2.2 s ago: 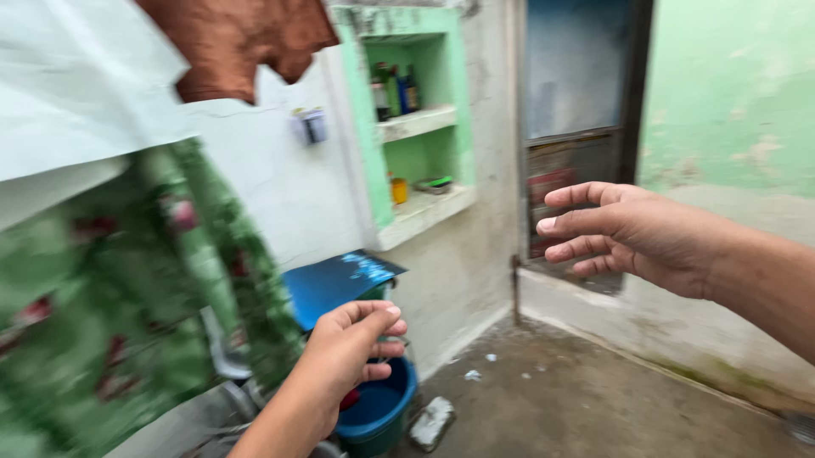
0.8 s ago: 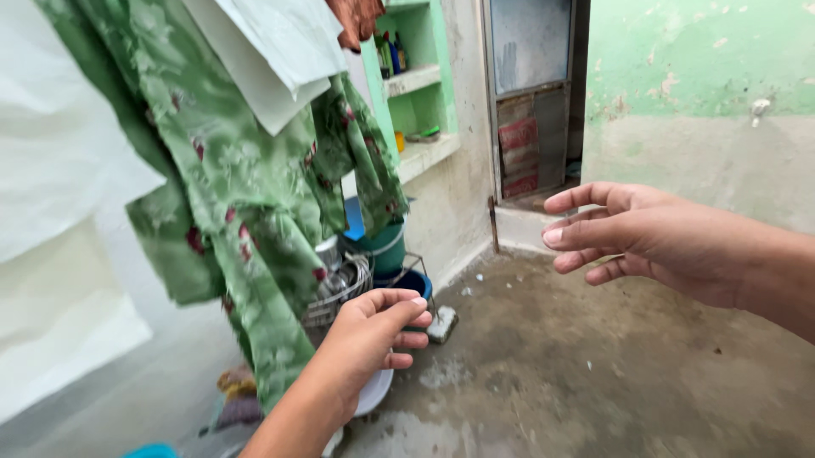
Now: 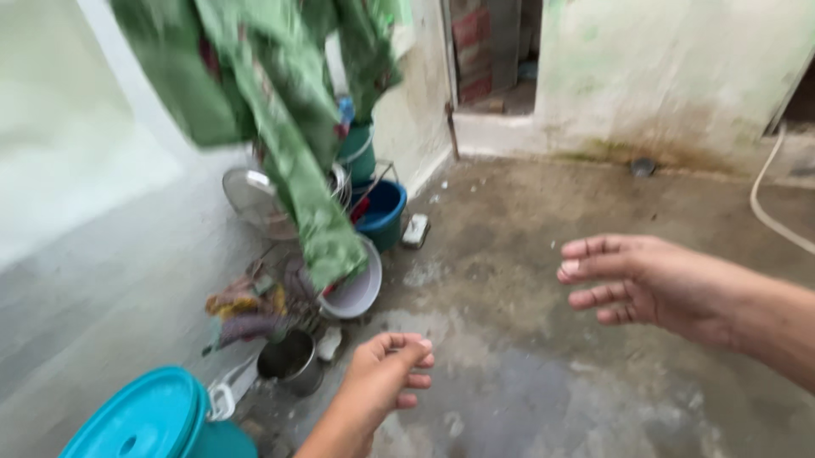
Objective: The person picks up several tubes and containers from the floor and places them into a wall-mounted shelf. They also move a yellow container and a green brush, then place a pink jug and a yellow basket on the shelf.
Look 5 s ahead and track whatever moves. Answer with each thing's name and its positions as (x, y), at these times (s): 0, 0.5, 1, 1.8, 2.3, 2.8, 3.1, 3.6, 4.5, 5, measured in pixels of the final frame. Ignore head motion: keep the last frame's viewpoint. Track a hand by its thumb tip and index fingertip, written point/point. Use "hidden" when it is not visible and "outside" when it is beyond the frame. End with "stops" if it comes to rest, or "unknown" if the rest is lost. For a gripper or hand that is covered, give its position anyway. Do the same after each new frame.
white Dant Kanti toothpaste tube: hidden outside outside (529, 403) (670, 231) outside outside outside outside outside
left hand: (424, 342)/(424, 346) outside outside (528, 427)/(522, 430) (654, 203)/(595, 234) outside unknown
right hand: (571, 264)/(563, 259) outside outside (554, 408)/(548, 423) (673, 229)/(644, 243) outside outside outside outside outside

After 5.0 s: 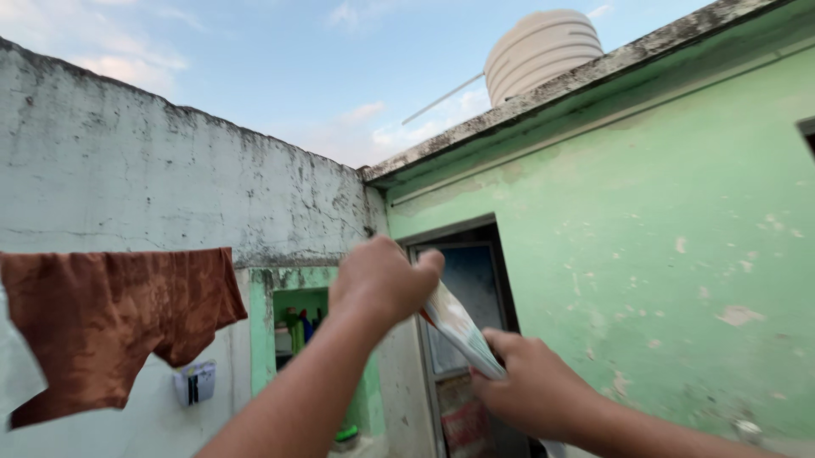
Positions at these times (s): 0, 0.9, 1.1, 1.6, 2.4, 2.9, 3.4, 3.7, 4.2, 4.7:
white Dant Kanti toothpaste tube: (456, 324) (464, 357) (450, 361) (429, 363) (369, 333) (359, 339) (348, 360) (339, 386) (337, 410) (338, 411)
left hand: (431, 255)/(410, 299) (443, 313)/(428, 318) (432, 321)/(424, 327) (417, 330)/(404, 336) (363, 344)/(361, 326) (350, 347)/(348, 340) (346, 371)/(339, 367) (337, 398)/(324, 394) (346, 413)/(338, 411) (343, 408)/(337, 414)
right hand: (478, 378)/(477, 356) (438, 339)/(449, 358) (431, 346)/(437, 363) (412, 364)/(411, 363) (373, 339)/(368, 329) (363, 343)/(359, 334) (350, 363)/(348, 355) (352, 394)/(344, 384) (349, 414)/(340, 403) (339, 399)/(334, 395)

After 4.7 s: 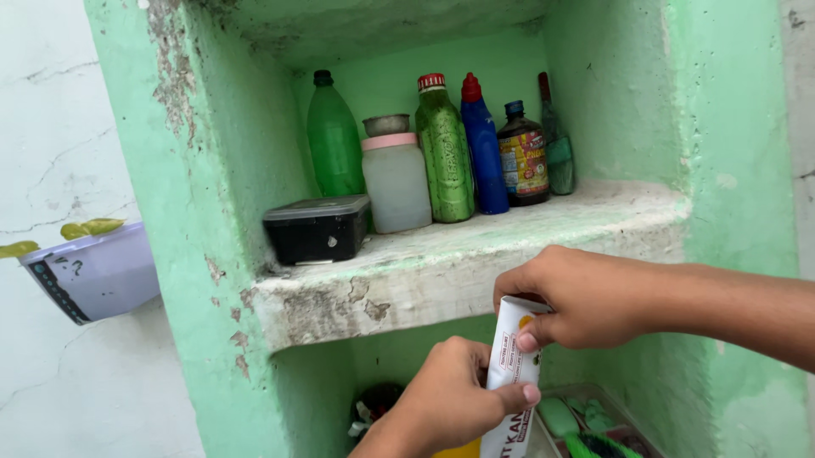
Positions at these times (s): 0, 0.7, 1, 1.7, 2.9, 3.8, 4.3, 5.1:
white Dant Kanti toothpaste tube: (512, 394) (508, 388) (502, 419) outside outside (354, 456) (366, 457) outside
white tube with orange cap: hidden outside outside outside (404, 435) (410, 448) (434, 456) outside
left hand: (540, 393)/(520, 397) (523, 348)/(501, 356) (482, 408)/(451, 411) outside/(403, 436) (356, 446)/(338, 430) (340, 428)/(333, 420) (341, 427)/(333, 411) outside/(329, 437)
right hand: (522, 351)/(510, 321) (501, 331)/(501, 314) (493, 369)/(489, 346) (437, 439)/(425, 415) outside/(369, 437) (422, 453)/(418, 445) outside (456, 433)/(455, 423)

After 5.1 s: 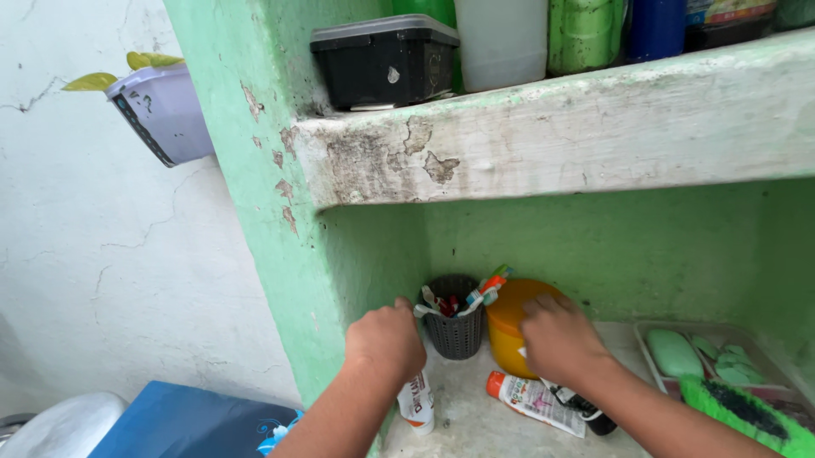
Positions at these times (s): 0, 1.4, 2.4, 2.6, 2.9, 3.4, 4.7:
white Dant Kanti toothpaste tube: (413, 375) (425, 375) (444, 327) (444, 326) (441, 325) (441, 340) (434, 328)
black and white charcoal face wash tube: (576, 402) (576, 402) (549, 444) (548, 429) (549, 439) (543, 424) (498, 369)
left hand: (403, 344)/(396, 319) (419, 341)/(407, 312) (429, 283)/(430, 274) (429, 282)/(428, 272) (432, 281)/(429, 269) (430, 296)/(430, 284) (453, 376)/(427, 373)
right hand: (537, 345)/(538, 334) (457, 353)/(437, 315) (580, 422)/(566, 383) (591, 432)/(571, 390) (604, 441)/(575, 405) (593, 437)/(572, 402) (505, 397)/(506, 393)

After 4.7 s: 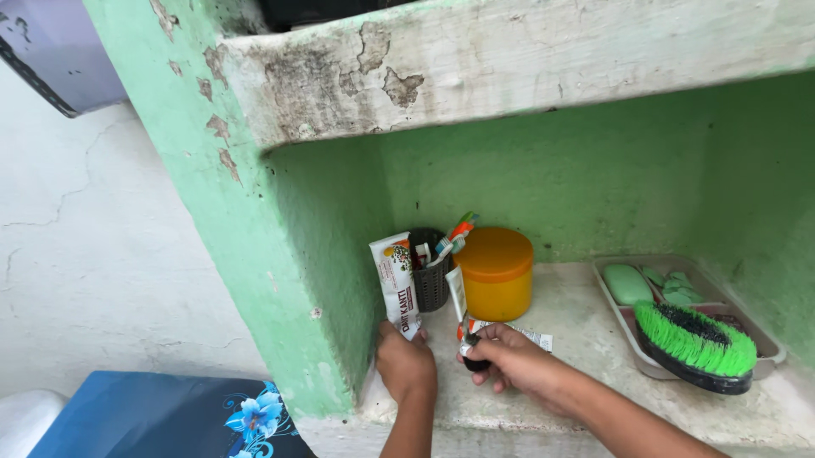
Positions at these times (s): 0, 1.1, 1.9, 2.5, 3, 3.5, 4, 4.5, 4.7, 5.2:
black and white charcoal face wash tube: (463, 321) (438, 336) (398, 329) (400, 337) (405, 334) stops
white tube with orange cap: (511, 337) (511, 337) (511, 337) (511, 337) (508, 339) (474, 329) (466, 326) (439, 308) (436, 306) (431, 307)
left hand: (420, 333)/(394, 332) (413, 346)/(393, 331) (389, 346)/(386, 343) (405, 357)/(374, 345) (462, 375)/(443, 356) (473, 348)/(470, 342) (443, 347)/(443, 333) (426, 363)/(388, 349) (422, 364)/(396, 352) (424, 363)/(403, 356)
right hand: (472, 347)/(473, 343) (448, 370)/(456, 315) (433, 390)/(438, 346) (439, 380)/(445, 352) (502, 363)/(528, 323) (487, 304)/(484, 323) (457, 360)/(472, 328) (435, 346)/(456, 310) (436, 344)/(448, 314) (431, 346)/(441, 314)

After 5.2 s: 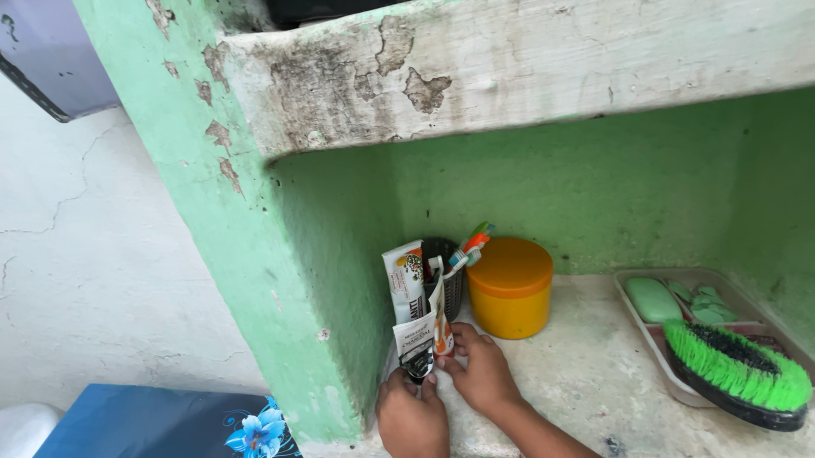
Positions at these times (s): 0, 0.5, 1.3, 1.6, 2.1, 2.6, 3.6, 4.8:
black and white charcoal face wash tube: (415, 347) (417, 349) (419, 337) (425, 349) (391, 367) (371, 363) (377, 362) (438, 327)
white tube with orange cap: (441, 322) (441, 323) (445, 315) (445, 315) (438, 311) (407, 354) (407, 349) (407, 339)
left hand: (432, 381)/(410, 373) (435, 385)/(401, 377) (464, 349)/(439, 314) (413, 350)/(409, 319) (372, 355)/(377, 333) (356, 354)/(357, 334) (360, 354)/(362, 333) (411, 379)/(406, 317)
right hand: (440, 363)/(450, 328) (444, 360)/(465, 313) (507, 336)/(516, 285) (490, 360)/(497, 358) (427, 358)/(446, 314) (402, 394)/(415, 363) (401, 397)/(425, 336) (428, 359)/(451, 339)

